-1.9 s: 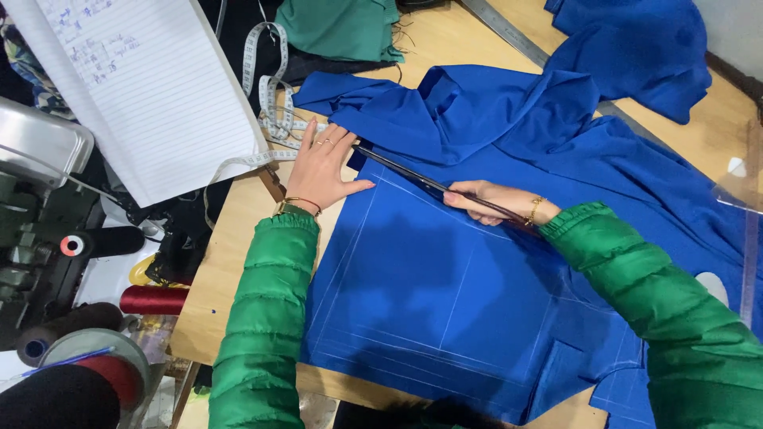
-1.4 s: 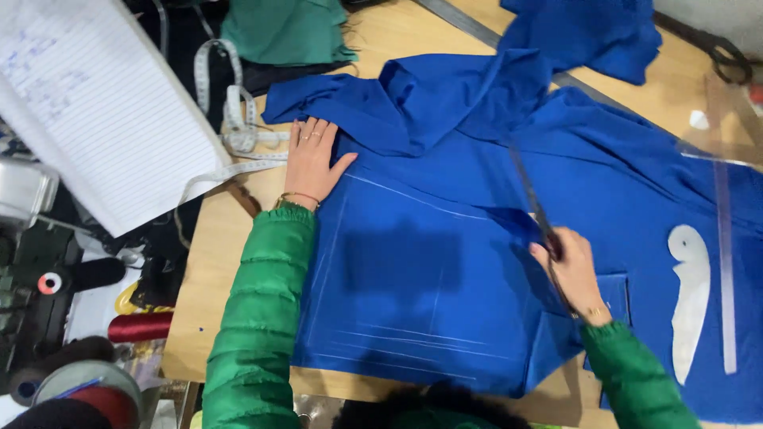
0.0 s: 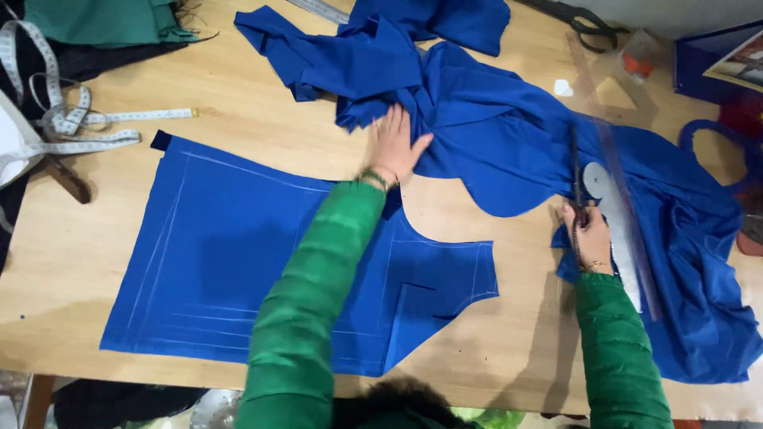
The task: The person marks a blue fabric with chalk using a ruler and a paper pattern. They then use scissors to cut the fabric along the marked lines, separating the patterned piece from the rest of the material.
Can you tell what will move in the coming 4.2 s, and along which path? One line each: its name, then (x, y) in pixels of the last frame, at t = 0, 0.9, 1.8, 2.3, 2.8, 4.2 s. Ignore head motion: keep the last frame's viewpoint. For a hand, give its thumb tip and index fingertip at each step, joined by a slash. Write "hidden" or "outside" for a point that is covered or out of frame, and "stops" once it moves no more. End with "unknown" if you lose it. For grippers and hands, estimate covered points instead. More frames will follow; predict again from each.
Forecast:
large tailor's scissors: (579, 205) (588, 193) (594, 202) (548, 287) outside outside
chalk-marked blue fabric panel: (268, 256) (268, 256) (325, 265) (335, 273) (308, 290) (313, 277)
large crumpled blue fabric: (501, 131) (517, 340) stops
left hand: (430, 136)/(405, 109) (415, 222)/(412, 185) (420, 343)/(417, 297) (377, 340)/(365, 296) (173, 365)/(165, 326) (189, 349)/(193, 352)
right hand: (562, 205)/(576, 214) (575, 197)/(588, 210) (585, 202)/(590, 211) (535, 311)/(542, 299) outside outside

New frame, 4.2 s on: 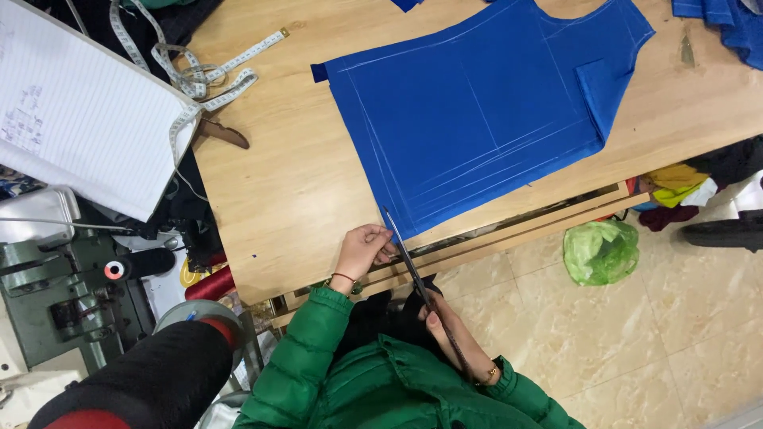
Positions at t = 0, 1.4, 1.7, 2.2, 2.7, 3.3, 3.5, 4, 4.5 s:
large tailor's scissors: (423, 292) (410, 260) (407, 254) (398, 235) (398, 229) (389, 212) (387, 207) (380, 190) (375, 178)
left hand: (390, 232)/(392, 236) (390, 234)/(392, 239) (390, 236)/(391, 240) (389, 242)/(391, 240) (374, 186)/(361, 175) (370, 183)/(364, 183) stops
right hand: (430, 314)/(416, 291) (415, 274)/(409, 286) (411, 265)/(402, 278) (402, 242)/(391, 252) (399, 238)/(392, 245) (392, 213)/(382, 234) (390, 208)/(380, 231) (382, 190)/(375, 214) (377, 178)/(370, 204)

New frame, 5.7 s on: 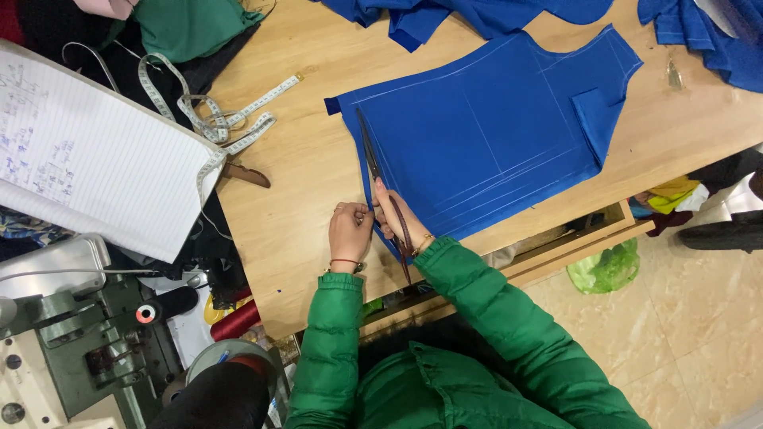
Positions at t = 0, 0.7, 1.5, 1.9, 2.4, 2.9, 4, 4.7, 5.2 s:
large tailor's scissors: (378, 179) (372, 167) (369, 156) (371, 156) (452, 173) (512, 266) (636, 265) (583, 291) (556, 290)
chalk-marked blue fabric panel: (479, 141) (479, 141) (479, 141) (479, 141) (479, 141) (479, 141) (527, 103) (538, 107) (538, 107)
narrow blue fabric strip: (362, 169) (360, 167) (358, 163) (358, 165) (305, 151) stops
left hand: (371, 214)/(367, 214) (372, 217)/(369, 217) (373, 217)/(370, 217) (374, 217)/(370, 217) (290, 195)/(265, 196) (375, 230)/(372, 217) (582, 148)/(564, 117) (479, 246)/(477, 218) (486, 248)/(485, 222)
right hand: (376, 179)/(372, 205) (369, 166)/(368, 193) (364, 153)/(365, 181) (367, 153)/(366, 182) (470, 168)/(438, 195) (534, 255)/(501, 276) (660, 263)/(613, 275) (612, 292)/(565, 305) (578, 292)/(540, 302)

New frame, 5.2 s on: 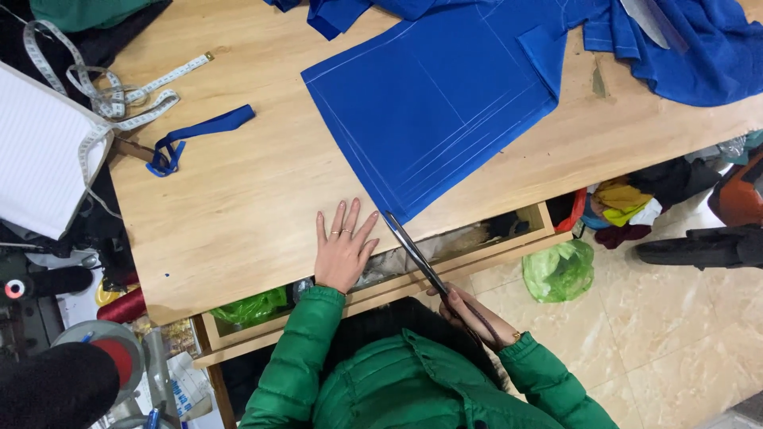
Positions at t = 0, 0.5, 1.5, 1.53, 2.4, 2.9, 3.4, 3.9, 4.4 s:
large tailor's scissors: (439, 286) (435, 284) (454, 265) (458, 263) (532, 199) (523, 147) (561, 107) (571, 84) (589, 67)
chalk-marked blue fabric panel: (436, 101) (436, 101) (436, 101) (438, 91) (363, 152) (362, 150) (361, 151) (361, 157) (367, 145)
left hand: (379, 240)/(379, 214) (379, 239)/(378, 213) (412, 249)/(403, 212) (417, 246)/(408, 207) (360, 219)/(329, 189) (512, 184)/(509, 154) (433, 147)/(412, 114) (449, 76)/(425, 49) (507, 151)/(483, 119)
right hand: (453, 287)/(427, 298) (441, 291)/(428, 301) (465, 282)/(440, 273) (471, 278)/(445, 272) (541, 206)/(512, 209) (531, 154)/(520, 171) (565, 115)/(548, 122) (571, 92)/(563, 89) (577, 82)/(584, 64)

